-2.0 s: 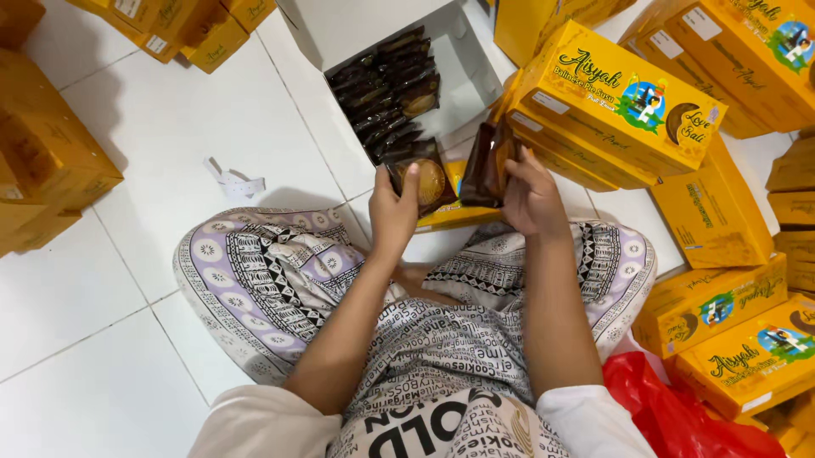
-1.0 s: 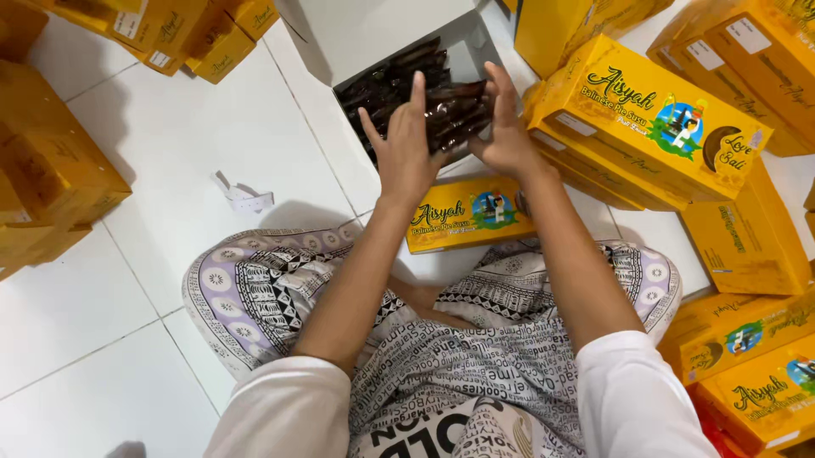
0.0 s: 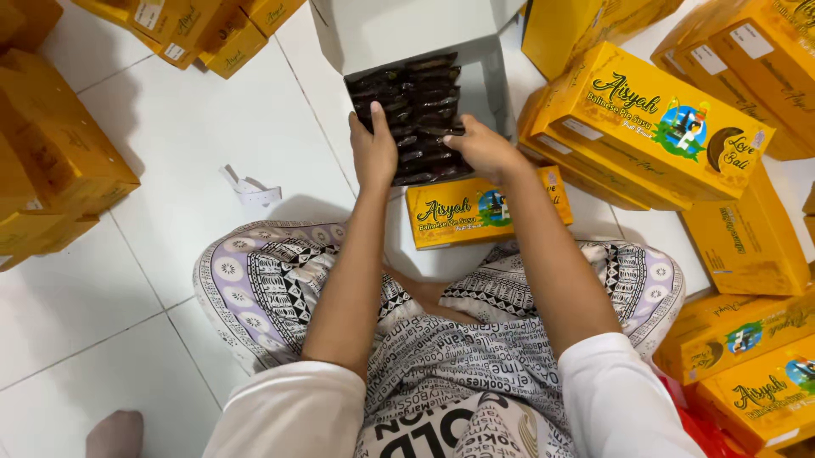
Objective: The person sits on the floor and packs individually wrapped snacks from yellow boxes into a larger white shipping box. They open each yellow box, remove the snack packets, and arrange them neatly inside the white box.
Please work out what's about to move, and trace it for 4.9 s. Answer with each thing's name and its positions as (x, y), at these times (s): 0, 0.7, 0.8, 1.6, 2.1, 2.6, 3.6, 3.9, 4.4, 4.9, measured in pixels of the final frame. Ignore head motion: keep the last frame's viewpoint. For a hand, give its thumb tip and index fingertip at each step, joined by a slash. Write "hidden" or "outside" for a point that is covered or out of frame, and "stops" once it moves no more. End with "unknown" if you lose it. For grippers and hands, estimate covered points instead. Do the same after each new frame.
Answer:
small yellow snack box: (484, 209) (484, 209) (484, 209) (484, 209) (484, 209) (484, 209) (479, 213) (511, 211) (526, 242) (526, 242)
bunch of brown snack packets: hidden hidden hidden hidden hidden hidden hidden (451, 229) (481, 220) (496, 215)
left hand: (377, 108)/(353, 120) (364, 90)/(337, 83) (359, 88)/(338, 86) (417, 88)/(426, 76) (425, 82)/(421, 80) (433, 144)/(425, 125) (453, 235)/(466, 212) (468, 207)/(478, 187) (444, 232)/(452, 215) (463, 233)/(478, 231)
right hand: (443, 142)/(451, 128) (448, 72)/(450, 72) (444, 73)/(443, 70) (447, 103)/(450, 95) (446, 116)/(452, 95) (447, 118)/(458, 103) (490, 193)/(486, 182) (479, 223)/(481, 209) (488, 204)/(492, 203) (508, 195)/(512, 188)

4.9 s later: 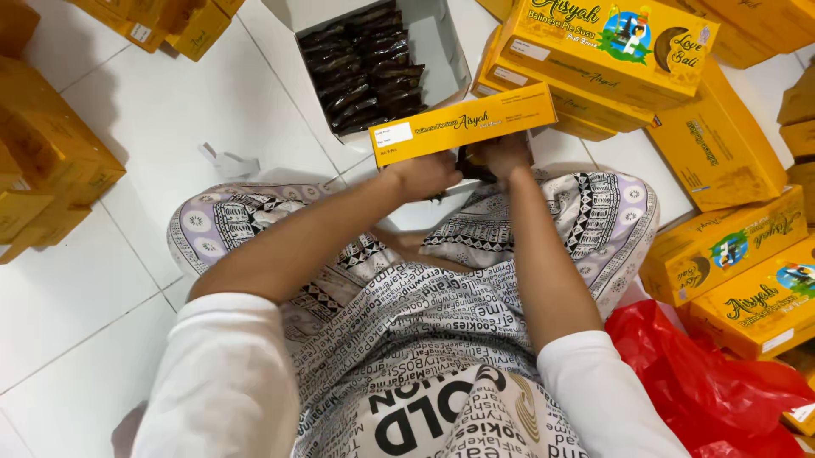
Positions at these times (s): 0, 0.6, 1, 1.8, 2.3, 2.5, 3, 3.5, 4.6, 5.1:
bunch of brown snack packets: (469, 165) (436, 101) (464, 136) (451, 119) (457, 131) (451, 111) (445, 106) (461, 78) (414, 11) (417, 32)
left hand: (437, 184)/(451, 180) (436, 103)/(431, 95) (451, 140)/(441, 118) (414, 110)/(395, 94) (428, 118)/(421, 96) (406, 106)/(405, 84) (401, 100)/(395, 90) (452, 73)/(422, 53) (422, 57)/outside (379, 55)/(363, 16)
right hand: (479, 146)/(484, 141) (520, 236)/(509, 194) (505, 154)/(509, 116) (510, 136)/(510, 99) (480, 150)/(483, 120) (488, 123)/(484, 114) (483, 119)/(480, 101) (480, 92)/(476, 67) (432, 25)/outside (431, 59)/outside

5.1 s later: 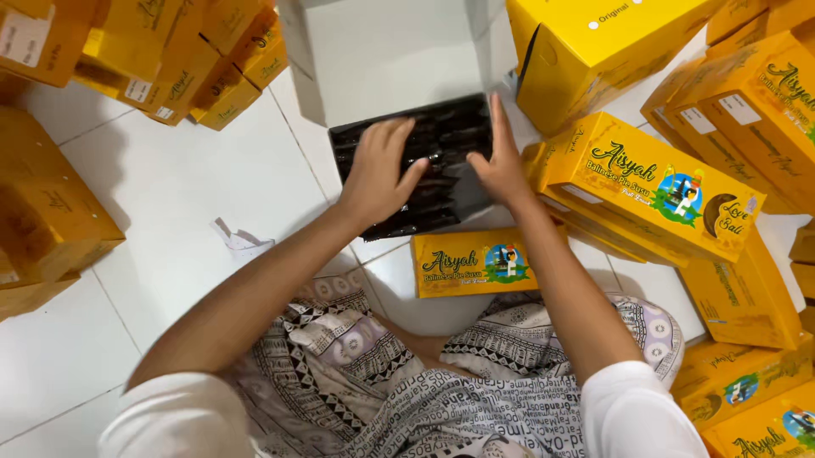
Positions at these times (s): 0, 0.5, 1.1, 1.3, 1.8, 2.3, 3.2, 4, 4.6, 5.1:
large yellow box with white interior: (418, 159) (399, 151) (398, 152) (390, 146) (401, 179) (482, 79) (554, 83) stops
large yellow box with white interior: hidden hidden (385, 41) (385, 41) (385, 41) outside (418, 171) (427, 173) (396, 170) (396, 170)
small yellow snack box: (484, 262) (484, 262) (484, 262) (484, 262) (484, 262) (484, 262) (484, 262) (484, 262) (522, 281) outside
left hand: (426, 169)/(414, 127) (355, 77)/(308, 24) (336, 229)/(332, 171) (343, 213)/(359, 153) (363, 235)/(331, 150) (385, 107)/(396, 59) (413, 234)/(397, 172) (234, 170)/(249, 162) (461, 337)/(481, 271) outside
right hand: (474, 165)/(493, 103) (502, 78)/(511, 19) (472, 230)/(476, 185) (427, 214)/(448, 134) (461, 204)/(467, 192) (495, 171)/(482, 151) (465, 179)/(474, 171) (463, 244)/(498, 207) (501, 335)/(480, 275) outside

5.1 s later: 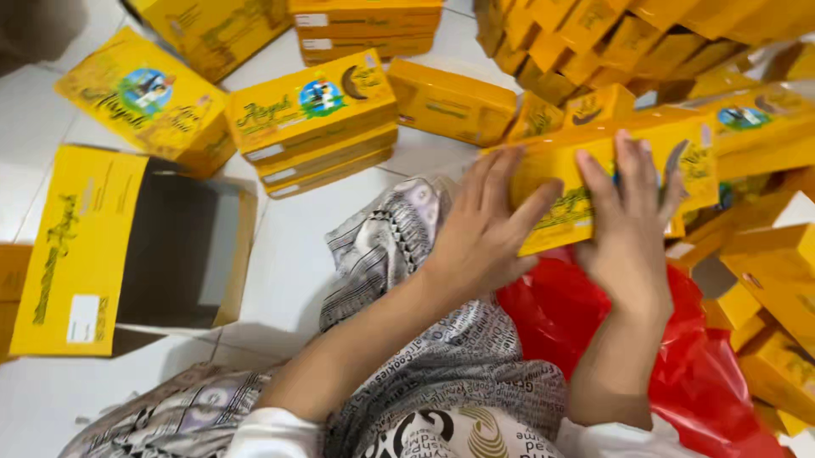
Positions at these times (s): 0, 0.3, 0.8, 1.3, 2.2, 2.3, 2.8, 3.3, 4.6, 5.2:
large yellow box with white interior: (134, 252) (134, 252) (134, 252) (134, 252) (134, 252) (134, 252) (129, 262) (155, 257) (131, 287) (175, 283)
small yellow snack box: (605, 178) (743, 209) (743, 209) hidden hidden hidden hidden hidden hidden hidden
small yellow snack box: (312, 104) (312, 104) (312, 104) (312, 104) (322, 185) (321, 196) (334, 137) (322, 129) (318, 118) (318, 118)
small yellow snack box: (535, 117) (527, 149) (580, 159) (642, 200) stops
small yellow snack box: (599, 106) (599, 106) (665, 160) (695, 210) stops
bunch of brown snack packets: hidden hidden hidden hidden (329, 158) (331, 168) (337, 120) (313, 121) (299, 114) (299, 114)
small bunch of brown snack packets: hidden hidden hidden hidden (331, 234) (320, 239) (292, 168) (271, 163) (257, 137) (257, 137)
left hand: (529, 259)/(554, 194) (558, 196)/(504, 167) (583, 244)/(575, 209) (482, 193)/(481, 188) (228, 182)/(248, 192) (197, 185)/(221, 204) (214, 197)/(226, 187) (113, 366)/(41, 314) (99, 256)/(97, 213) (248, 164)/(237, 153)
right hand: (592, 246)/(579, 169) (576, 243)/(605, 197) (562, 199)/(563, 179) (481, 147)/(473, 133) (344, 189)/(351, 180) (350, 197)/(351, 189) (340, 151)/(358, 146) (325, 163)/(311, 166) (89, 174)/(101, 149) (330, 135)/(322, 126)

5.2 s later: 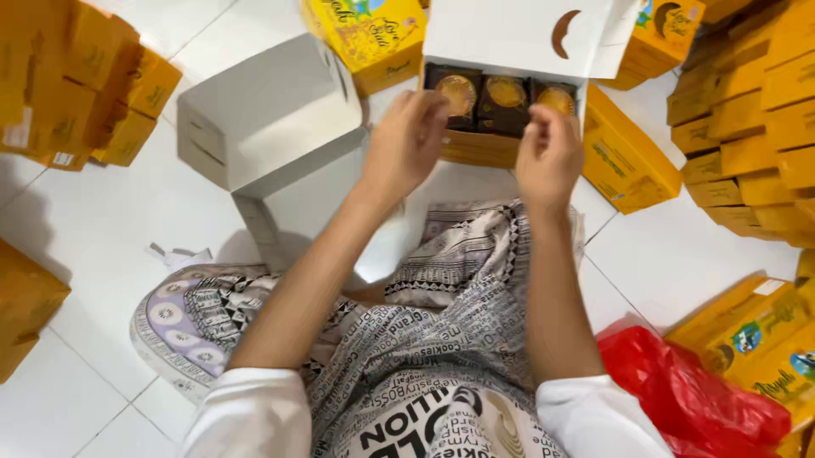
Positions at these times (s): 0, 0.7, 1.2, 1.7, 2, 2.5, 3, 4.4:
large yellow box with white interior: (306, 184) (306, 184) (306, 184) (306, 184) (306, 184) (306, 184) (306, 184) (329, 191)
bunch of brown snack packets: (522, 99) (525, 101) (552, 98) (472, 187) (423, 229) (326, 247) (302, 258) (295, 210)
left hand: (447, 122)/(443, 107) (518, 111)/(473, 115) (534, 107)/(492, 89) (421, 195)/(405, 171) (395, 239)/(360, 208) (294, 261)/(269, 241) (274, 291)/(241, 247) (275, 216)/(243, 193)
right hand: (528, 134)/(528, 123) (540, 118)/(561, 106) (585, 111)/(602, 96) (505, 202)/(503, 172) (465, 234)/(464, 198) (390, 244)/(373, 214) (362, 259)/(340, 224) (330, 249)/(318, 177)

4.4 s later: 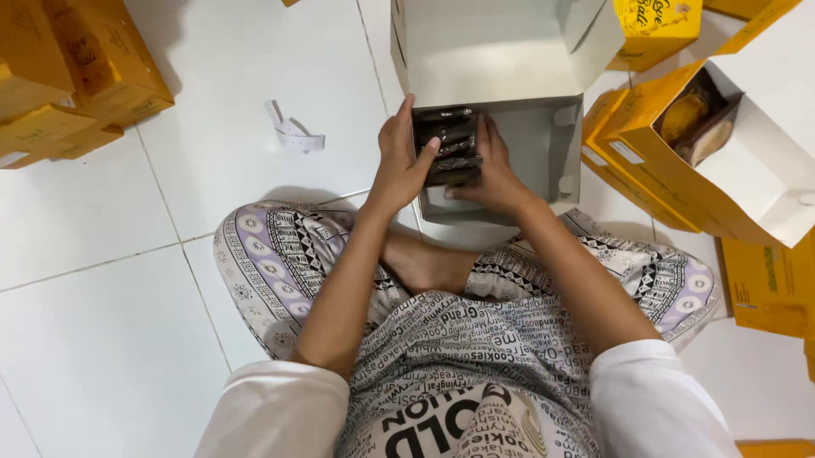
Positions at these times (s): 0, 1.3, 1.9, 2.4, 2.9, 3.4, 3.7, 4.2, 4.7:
large yellow box with white interior: (497, 146) (493, 154) (493, 154) (493, 154) (493, 154) (493, 154) (493, 154) (487, 166) (486, 170)
small yellow snack box: (726, 153) (726, 153) (726, 153) (726, 153) (731, 159) (734, 169) stops
small bunch of brown snack packets: (711, 135) (736, 132) (543, 198) (453, 202) (448, 202) (448, 202) (448, 202) (438, 196) (439, 197)
brown snack packet: (684, 112) (684, 112) (684, 112) (684, 112) (684, 95) (574, 190) (453, 217) (448, 203) (442, 218)
left hand: (439, 144)/(416, 101) (710, 129)/(687, 93) (534, 215)/(535, 176) (440, 226)/(442, 198) (684, 148)/(695, 145) (548, 207)/(580, 188) (418, 206)/(423, 189) (427, 193)/(404, 154) (424, 189)/(408, 157)
right hand: (448, 202)/(480, 123) (712, 141)/(720, 127) (528, 204)/(550, 162) (508, 194)/(519, 165) (769, 103)/(719, 105) (592, 223)/(606, 199) (472, 234)/(469, 219) (433, 225)/(454, 185) (444, 206)/(452, 177)

